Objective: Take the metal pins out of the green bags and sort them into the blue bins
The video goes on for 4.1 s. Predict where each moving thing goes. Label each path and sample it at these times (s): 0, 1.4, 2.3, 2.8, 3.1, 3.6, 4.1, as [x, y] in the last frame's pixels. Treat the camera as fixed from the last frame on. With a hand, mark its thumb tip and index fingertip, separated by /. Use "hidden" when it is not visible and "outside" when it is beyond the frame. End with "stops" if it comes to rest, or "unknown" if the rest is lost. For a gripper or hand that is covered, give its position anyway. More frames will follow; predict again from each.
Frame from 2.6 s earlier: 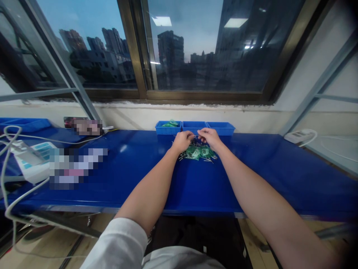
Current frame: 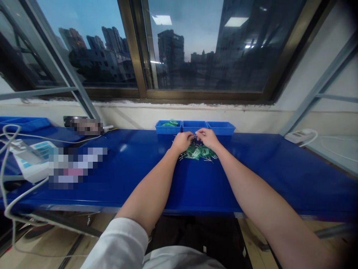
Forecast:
small metal pin: [195, 135] [205, 133] hidden hidden hidden hidden hidden
left hand: [192, 137]/[194, 138] [186, 139]/[187, 136] [188, 141]/[191, 136] [191, 139]/[194, 136] [194, 138]/[196, 136] [192, 132]/[192, 132] [193, 130]/[191, 136]
right hand: [196, 133]/[196, 136] [207, 135]/[204, 132] [192, 143]/[190, 142] [195, 140]/[194, 142] [196, 134]/[195, 136] stops

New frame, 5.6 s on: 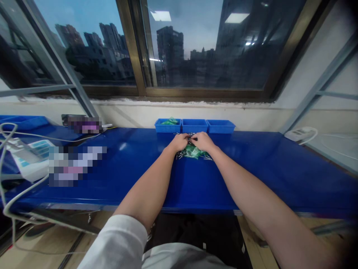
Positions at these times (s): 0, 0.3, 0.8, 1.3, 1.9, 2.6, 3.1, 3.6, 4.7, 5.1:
small metal pin: hidden hidden hidden hidden hidden hidden hidden [193, 132] [202, 127] hidden
left hand: [186, 138]/[191, 137] [187, 140]/[194, 139] [191, 138]/[195, 133] [191, 130]/[192, 133] [182, 130]/[181, 127] [189, 140]/[191, 140] [190, 139]/[190, 140] [193, 136]/[194, 134] [187, 134]/[188, 129] [185, 135]/[187, 131]
right hand: [191, 140]/[190, 142] [192, 140]/[191, 141] [194, 135]/[194, 137] [192, 135]/[192, 133] [199, 136]/[201, 125] [194, 141]/[192, 138] [193, 140]/[193, 141] [194, 130]/[196, 139] [204, 129]/[202, 127] [208, 135]/[212, 125]

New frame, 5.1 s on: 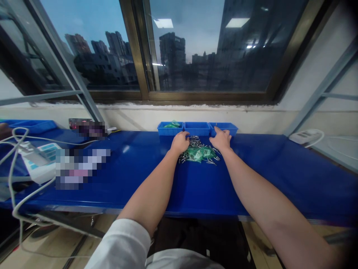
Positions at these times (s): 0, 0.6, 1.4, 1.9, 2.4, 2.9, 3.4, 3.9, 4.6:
left hand: [187, 138]/[190, 134] [191, 140]/[189, 135] [191, 142]/[192, 141] [198, 139]/[199, 135] [198, 139]/[199, 139] [196, 137]/[196, 136] [192, 140]/[191, 136] [193, 141]/[192, 138] [192, 143]/[191, 142]
right hand: [211, 137]/[214, 127] [208, 137]/[209, 131] [198, 142]/[199, 143] [197, 135]/[198, 136] [197, 132]/[199, 136] [200, 132]/[199, 135] [202, 137]/[204, 126] [199, 137]/[203, 128] [196, 145]/[196, 145]

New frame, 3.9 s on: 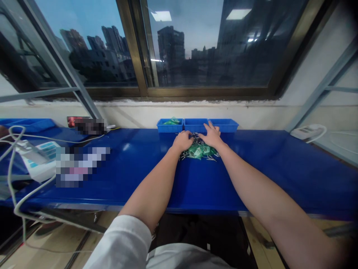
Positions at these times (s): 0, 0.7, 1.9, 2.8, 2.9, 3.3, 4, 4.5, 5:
left hand: [193, 138]/[192, 135] [192, 140]/[191, 140] [196, 131]/[194, 132] [193, 132]/[191, 131] [192, 132]/[190, 131] [191, 132]/[189, 131] [194, 137]/[192, 135] stops
right hand: [199, 134]/[203, 124] [196, 142]/[196, 142] [197, 133]/[196, 134] [200, 129]/[200, 128] [202, 129]/[202, 126] [212, 131]/[215, 122] [204, 135]/[202, 133] [198, 141]/[199, 144] [199, 135]/[198, 138]

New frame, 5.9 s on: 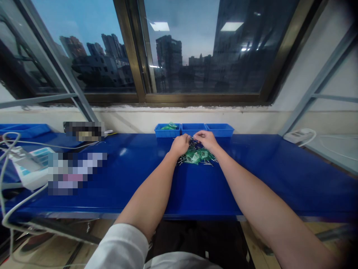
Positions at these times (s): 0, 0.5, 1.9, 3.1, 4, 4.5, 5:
small metal pin: hidden hidden hidden [194, 139] [194, 138] [210, 130] hidden
left hand: [190, 137]/[190, 142] [189, 139]/[189, 139] [191, 145]/[192, 145] [192, 144]/[192, 140] [190, 136]/[189, 143] [189, 138]/[190, 138] [190, 142]/[189, 140]
right hand: [194, 136]/[195, 137] [205, 135]/[205, 129] [195, 147]/[195, 147] [196, 140]/[194, 141] [195, 136]/[195, 136] [210, 132]/[210, 128] [207, 135]/[208, 129]

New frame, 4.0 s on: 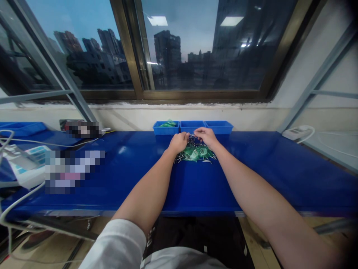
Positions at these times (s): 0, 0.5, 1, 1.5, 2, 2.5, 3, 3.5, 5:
small metal pin: [192, 135] [209, 127] hidden hidden hidden hidden hidden hidden hidden
left hand: [189, 134]/[188, 141] [187, 135]/[189, 136] [189, 140]/[188, 137] [190, 142]/[190, 142] [190, 142]/[191, 143] [190, 141]/[191, 142] [191, 138]/[192, 137] [190, 136]/[191, 137] [190, 142]/[190, 140]
right hand: [194, 133]/[194, 133] [209, 129]/[209, 126] [206, 132]/[207, 126] [193, 143]/[192, 142] [193, 143]/[192, 143] [193, 143]/[192, 143] [193, 138]/[191, 139] [192, 136]/[193, 135] [194, 142]/[194, 139]

